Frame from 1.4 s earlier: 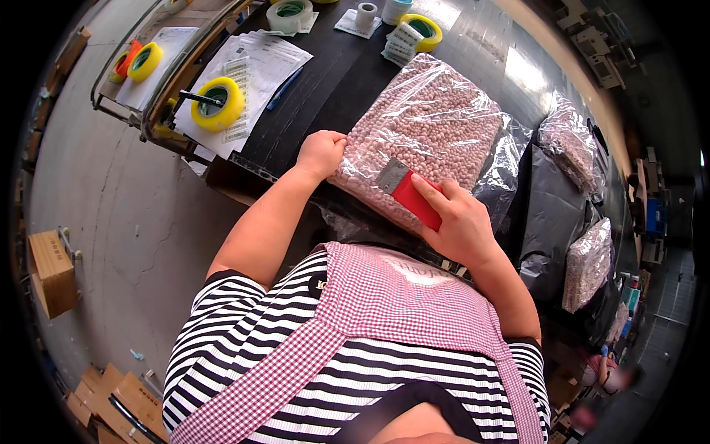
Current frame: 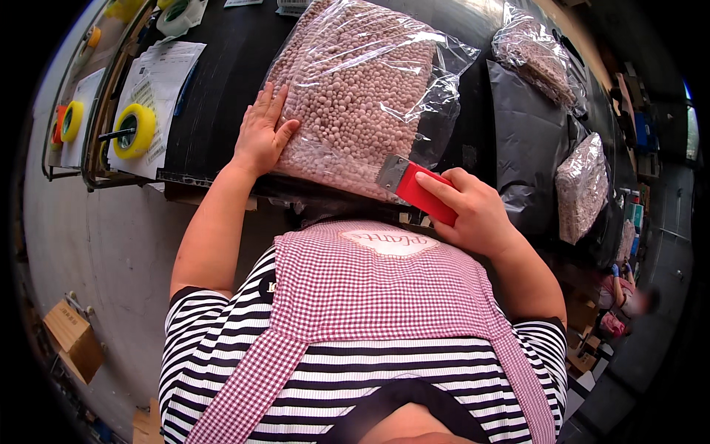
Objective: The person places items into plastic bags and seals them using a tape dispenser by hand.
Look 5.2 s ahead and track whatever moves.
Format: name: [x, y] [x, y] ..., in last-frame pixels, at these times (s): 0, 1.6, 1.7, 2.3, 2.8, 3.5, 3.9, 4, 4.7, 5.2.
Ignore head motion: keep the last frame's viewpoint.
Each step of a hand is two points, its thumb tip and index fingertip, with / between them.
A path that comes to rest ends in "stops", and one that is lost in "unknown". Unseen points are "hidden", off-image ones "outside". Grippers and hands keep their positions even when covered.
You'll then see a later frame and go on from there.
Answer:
pink chenille mat in clear plastic bag: [353, 94] [364, 91] [364, 91] [357, 87] [320, 99] [316, 101] [315, 104] stops
red tape dispenser with clear tape: [422, 190] [488, 182] [483, 178] [480, 170] stops
left hand: [296, 122]/[285, 86] [372, 152]/[379, 108] [377, 161]/[389, 119] [376, 190]/[400, 167] [213, 195]/[213, 163] [305, 110]/[288, 66] [306, 112]/[289, 72] [306, 113]/[289, 73] [304, 111]/[287, 72] [189, 177]/[198, 159]
right hand: [439, 217]/[422, 176] [497, 178]/[494, 166] [493, 174]/[489, 164] [443, 58]/[437, 37] [415, 156]/[421, 135] [339, 101]/[353, 59] [340, 104]/[353, 64] [339, 105]/[353, 65] [339, 103]/[351, 65] [462, 155]/[442, 133]

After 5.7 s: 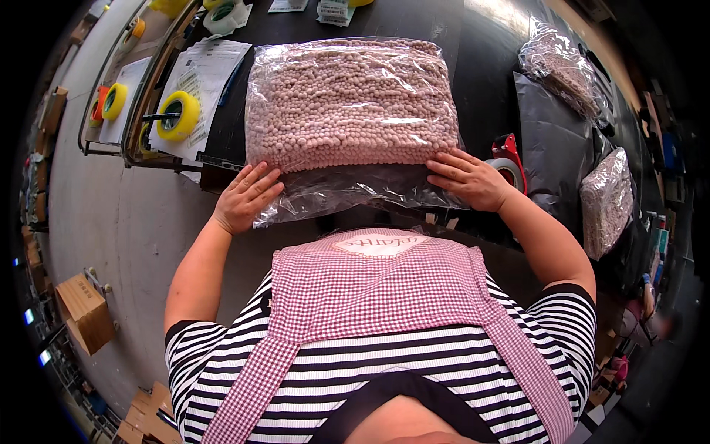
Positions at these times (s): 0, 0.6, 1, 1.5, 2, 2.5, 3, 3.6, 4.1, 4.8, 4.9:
pink chenille mat in clear plastic bag: [352, 105] [346, 108] [346, 107] [346, 109] [349, 107] [348, 107] [329, 98] [309, 99] [327, 103] [326, 102] [335, 101]
red tape dispenser with clear tape: [507, 166] [507, 166] [507, 166] [507, 166] [497, 176] [543, 144] [288, 121] [282, 118] [299, 118] stops
left hand: [263, 196]/[279, 183] [252, 129]/[242, 145] [250, 120]/[249, 122] [274, 118]/[253, 102] [311, 121]/[264, 94] [312, 118]/[267, 93] [266, 101]/[269, 100] [261, 106]/[273, 113] [251, 118]/[251, 127] [265, 103]/[255, 81] [280, 108]/[271, 82]
right hand: [458, 184]/[430, 173] [447, 125]/[442, 142] [448, 129]/[452, 137] [442, 130]/[449, 124] [501, 156]/[520, 141] [551, 157]/[563, 123] [336, 133]/[295, 95] [331, 131]/[287, 93] [341, 129]/[305, 91] [332, 127]/[296, 101] [335, 127]/[297, 107]

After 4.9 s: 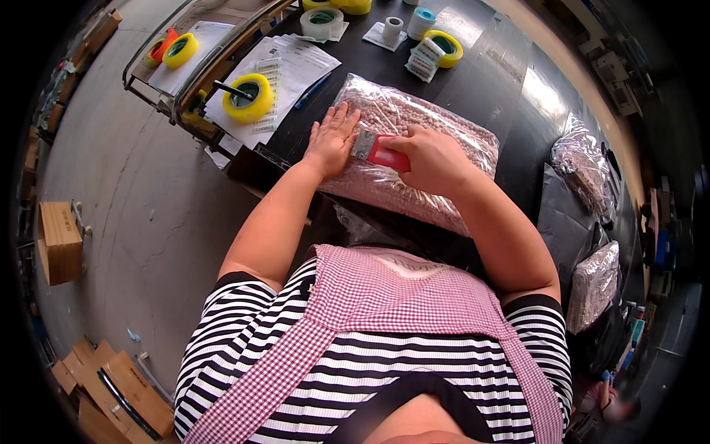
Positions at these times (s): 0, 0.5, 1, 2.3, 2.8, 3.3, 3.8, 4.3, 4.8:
pink chenille mat in clear plastic bag: [410, 150] [412, 160] hidden [406, 152] [427, 179] [455, 164] [465, 154] stops
red tape dispenser with clear tape: [384, 152] [517, 212] [525, 221] [521, 215] [521, 215] [521, 215] [516, 221] [474, 269] [444, 266]
right hand: [410, 174]/[384, 144] [530, 232]/[517, 203] [538, 234]/[524, 214] [457, 182]/[484, 178] [418, 266]/[418, 247] [508, 235]/[515, 223] [521, 227]/[527, 226] [473, 295]/[494, 259] [447, 294]/[443, 275]

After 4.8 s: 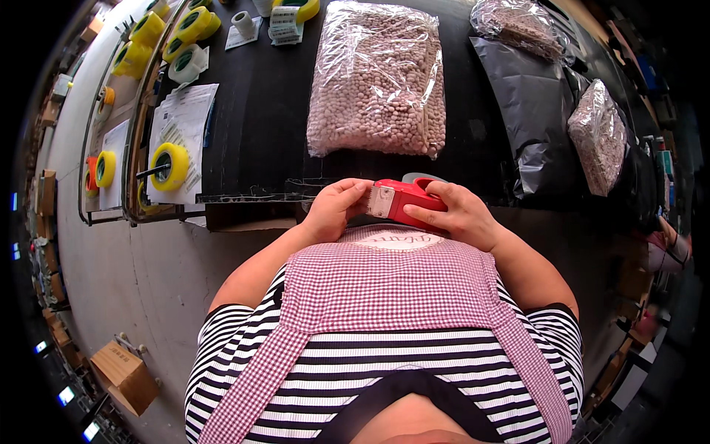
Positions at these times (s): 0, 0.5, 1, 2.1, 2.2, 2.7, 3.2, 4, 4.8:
pink chenille mat in clear plastic bag: [377, 80] [377, 80] [377, 80] [377, 80] [378, 74] [367, 71] [367, 70] [370, 79] [603, 120]
red tape dispenser with clear tape: [404, 201] [418, 191] [495, 184] [484, 155] [483, 154] [492, 146] [485, 109] [494, 108] [494, 108]
left hand: [365, 185]/[373, 183] [344, 177]/[348, 174] [293, 145]/[294, 137] [347, 108]/[352, 84] [411, 140]/[415, 104] [428, 134]/[424, 119] [430, 119]/[434, 101] [337, 75]/[306, 61] [486, 77]/[484, 43]
right hand: [430, 225]/[407, 211] [440, 225]/[417, 213] [486, 213]/[479, 187] [472, 180]/[460, 157] [470, 180]/[459, 157] [467, 145]/[467, 135] [494, 100]/[492, 100] [407, 101]/[438, 88] [645, 158]/[644, 151]

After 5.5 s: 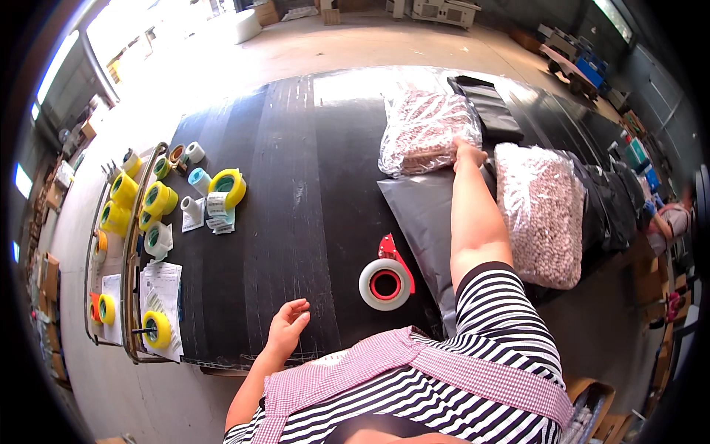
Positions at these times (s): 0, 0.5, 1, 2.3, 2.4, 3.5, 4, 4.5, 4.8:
red tape dispenser with clear tape: [386, 277] [386, 277] [386, 277] [377, 282] [380, 281] [391, 298] [411, 291] stops
pink chenille mat in clear plastic bag: [429, 130] [379, 122] [304, 243] [283, 272] [283, 272] [249, 272] [241, 283] [259, 275] [261, 275]
left hand: [308, 315]/[305, 301] [283, 276]/[290, 266] [279, 269]/[268, 260] [237, 335]/[244, 328] [244, 333]/[250, 325] [193, 329]/[198, 328] [196, 334]/[205, 332] [232, 331]/[236, 328] [249, 353]/[252, 351]
right hand: [454, 136]/[476, 151] [326, 141]/[322, 127] [345, 284]/[350, 252] [364, 270]/[375, 249] [367, 265]/[380, 241] [400, 310]/[393, 276] [316, 307]/[327, 314] [338, 284]/[336, 271] [355, 279]/[353, 275]

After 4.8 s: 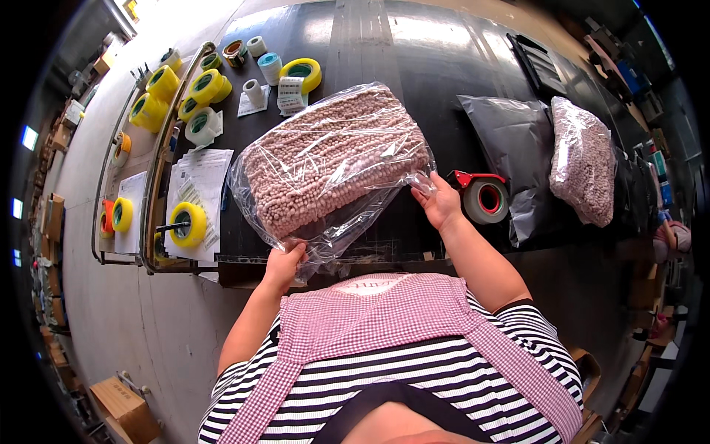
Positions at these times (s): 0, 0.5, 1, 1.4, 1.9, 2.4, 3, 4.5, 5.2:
pink chenille mat in clear plastic bag: [331, 161] [329, 175] [341, 174] [349, 154] [355, 162] [353, 158] [353, 161] [353, 168] [354, 169]
left hand: [304, 246]/[306, 245] [356, 280]/[358, 268] [288, 212]/[276, 200] [323, 228]/[296, 217] [317, 233]/[323, 234] [309, 249]/[303, 243] [301, 253]/[316, 245] [354, 218]/[352, 185] [361, 217]/[353, 184]
right hand: [433, 175]/[426, 174] [403, 147]/[408, 146] [392, 117]/[399, 115] [407, 184]/[426, 171] [408, 228]/[407, 222] [427, 237]/[429, 233] [442, 241]/[422, 236] [475, 189]/[483, 172] [508, 192]/[494, 140]

